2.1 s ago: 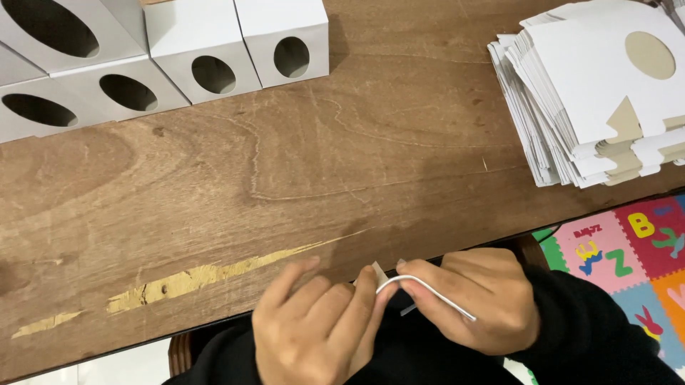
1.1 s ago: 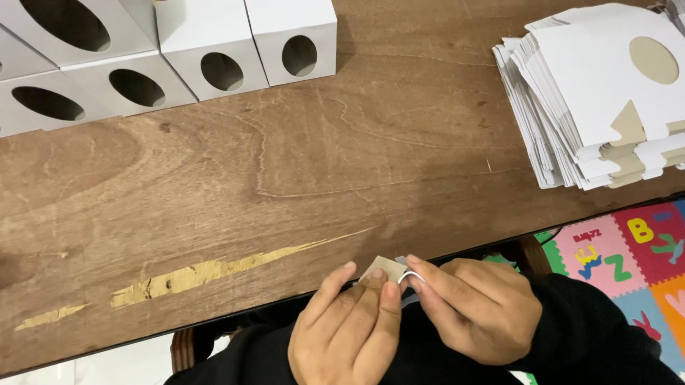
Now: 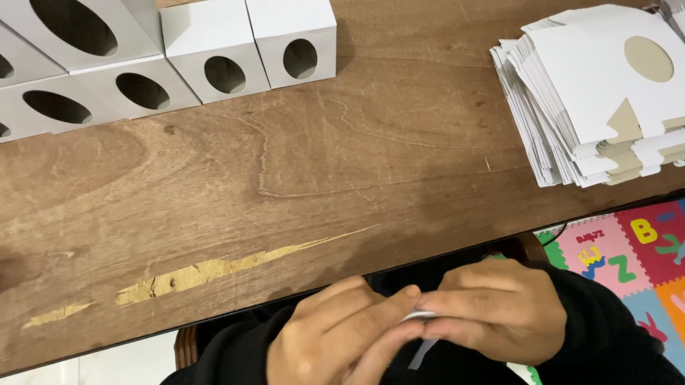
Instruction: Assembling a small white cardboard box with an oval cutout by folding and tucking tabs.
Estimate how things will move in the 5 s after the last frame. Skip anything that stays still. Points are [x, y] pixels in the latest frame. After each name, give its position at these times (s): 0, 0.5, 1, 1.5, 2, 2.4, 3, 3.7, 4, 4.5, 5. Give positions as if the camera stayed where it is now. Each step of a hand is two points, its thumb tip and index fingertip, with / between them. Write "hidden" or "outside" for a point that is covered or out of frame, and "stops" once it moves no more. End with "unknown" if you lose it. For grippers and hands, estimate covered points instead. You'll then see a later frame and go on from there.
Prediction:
white cardboard box with oval cutout: [418, 319] [415, 287] [415, 281] [333, 240] [330, 216] [359, 137] [365, 135] [382, 141] [377, 180] [412, 250] [408, 300]
left hand: [426, 330]/[416, 293] [397, 281]/[390, 268] [389, 270]/[385, 257] [228, 187]/[233, 185] [223, 183]/[200, 164] [394, 255]/[295, 167] [391, 256]/[298, 177] [378, 258]/[317, 187] [382, 311]/[338, 259] [393, 285]/[345, 284] [407, 306]/[406, 232]
right hand: [426, 331]/[415, 301] [431, 273]/[422, 243] [444, 263]/[426, 234] [427, 268]/[405, 238] [431, 247]/[429, 220] [452, 224]/[462, 198] [433, 223]/[455, 207] [458, 220]/[469, 207] [466, 251]/[473, 229] [455, 270]/[496, 261] [434, 291]/[477, 274]

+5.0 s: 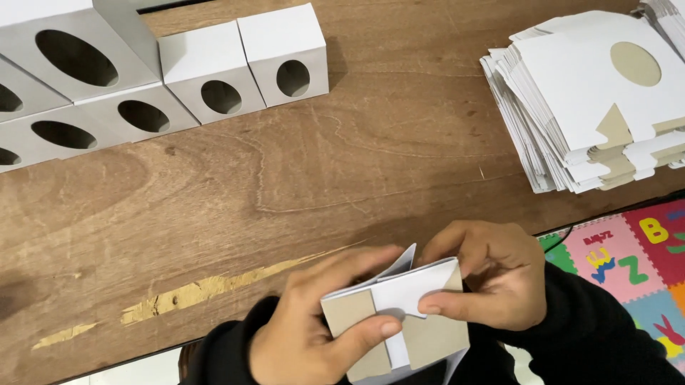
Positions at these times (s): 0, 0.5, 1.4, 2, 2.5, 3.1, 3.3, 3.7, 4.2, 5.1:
white cardboard box with oval cutout: [396, 315] [385, 316] [379, 269] [339, 249] [374, 230] [359, 221] [365, 227] [358, 215] [386, 190] [378, 241]
left hand: [393, 322]/[392, 250] [375, 292]/[388, 265] [375, 271]/[385, 248] [339, 258]/[309, 217] [412, 338]/[322, 192] [400, 334]/[329, 186] [415, 327]/[325, 192] [402, 288]/[311, 190] [368, 266]/[299, 189] [345, 233]/[338, 205]
right hand: [424, 306]/[465, 288] [413, 275]/[416, 277] [413, 249]/[441, 266] [400, 271]/[395, 259] [400, 289]/[393, 225] [420, 234]/[410, 225] [402, 308]/[411, 206] [405, 273]/[413, 181] [492, 184]/[470, 162] [406, 200]/[398, 186]

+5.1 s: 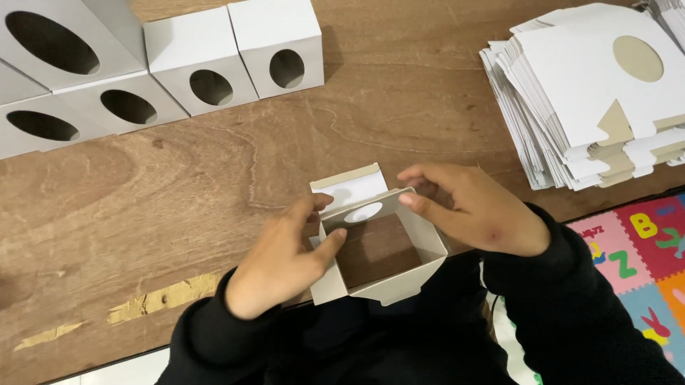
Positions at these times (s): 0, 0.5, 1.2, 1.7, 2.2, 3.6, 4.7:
white cardboard box with oval cutout: [375, 241] [373, 242] [372, 240] [373, 245] [372, 245] [381, 256] [373, 258]
left hand: [341, 232]/[333, 203] [335, 215]/[319, 179] [337, 222]/[315, 170] [321, 253]/[348, 232] [349, 228]/[345, 204] [370, 264]/[374, 272] [367, 247]/[361, 270]
right hand: [404, 199]/[395, 184] [400, 194]/[384, 172] [404, 201]/[403, 139] [428, 230]/[412, 237] [404, 228]/[391, 196] [399, 243]/[423, 259] [393, 242]/[389, 260]

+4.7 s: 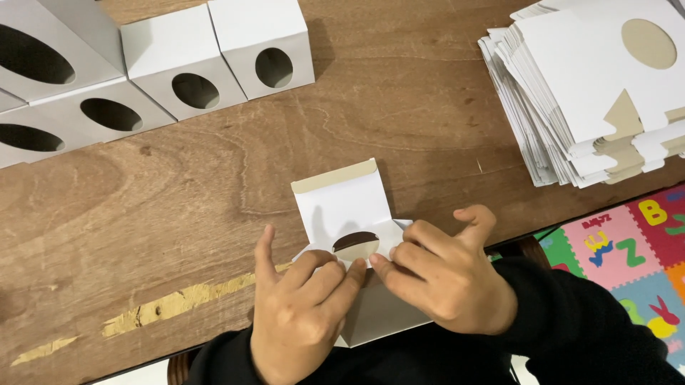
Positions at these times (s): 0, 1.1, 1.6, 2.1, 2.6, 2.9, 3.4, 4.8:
white cardboard box with oval cutout: [366, 267] [369, 269] [356, 234] [363, 226] [353, 213] [356, 216] [358, 218] [336, 205]
left hand: [359, 257]/[353, 281] [363, 264]/[354, 285] [321, 289]/[330, 288] [317, 279]/[332, 287] [292, 265]/[317, 279] [306, 257]/[319, 286] [335, 268]/[326, 310] [304, 263]/[316, 292]
right hand: [386, 250]/[383, 269] [407, 249]/[404, 262] [415, 253]/[412, 269] [418, 247]/[400, 261] [411, 242]/[400, 252] [431, 236]/[410, 249] [419, 242]/[382, 254] [422, 228]/[420, 234]

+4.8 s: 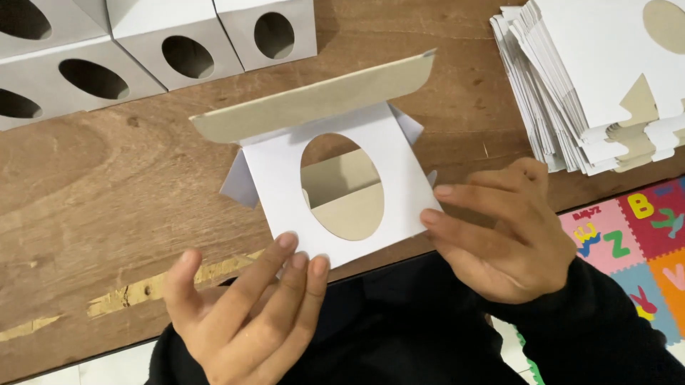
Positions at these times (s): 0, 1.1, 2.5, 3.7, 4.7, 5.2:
white cardboard box with oval cutout: [342, 184] [372, 193] [356, 199] [390, 259] [368, 246] [378, 272]
left hand: [308, 244]/[320, 275] [311, 244]/[326, 253] [311, 244]/[319, 254] [355, 253]/[317, 187] [366, 281]/[315, 179] [312, 282]/[324, 182]
right hand: [431, 212]/[430, 218] [467, 231]/[471, 240] [421, 240]/[468, 191] [411, 237]/[449, 150] [400, 212]/[440, 164] [418, 218]/[415, 221]

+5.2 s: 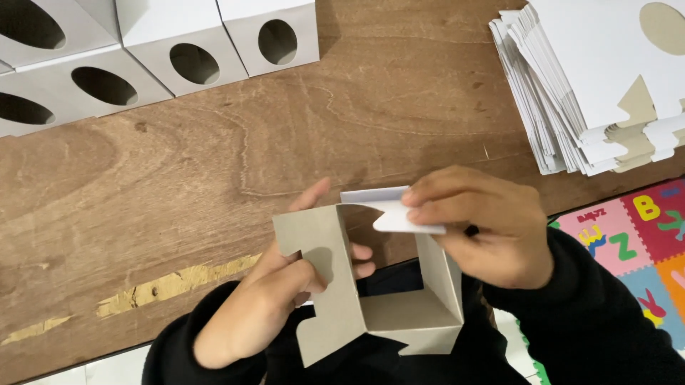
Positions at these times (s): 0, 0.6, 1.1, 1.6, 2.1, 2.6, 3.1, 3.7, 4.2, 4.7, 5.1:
white cardboard box with oval cutout: [380, 273] [366, 245] [386, 231] [388, 241] [378, 222] [384, 212] [329, 206] [363, 233] [365, 240] [351, 233] [367, 235]
left hand: [316, 283]/[327, 186] [330, 355]/[384, 276] [369, 291]/[368, 298] [437, 323]/[348, 283] [438, 331]/[336, 264] [391, 293]/[385, 270] [343, 277]/[335, 289] [296, 268]/[308, 277] [293, 258]/[298, 258] [289, 284]/[292, 284] [293, 255]/[297, 272]
right hand: [419, 220]/[416, 223] [404, 286]/[405, 243] [394, 260]/[398, 273] [385, 282]/[389, 295] [416, 271]/[400, 276] [424, 284]/[399, 283] [387, 315]/[402, 310] [435, 274]/[443, 283] [425, 301]/[427, 292] [412, 292]/[424, 294] [441, 279]/[442, 287]

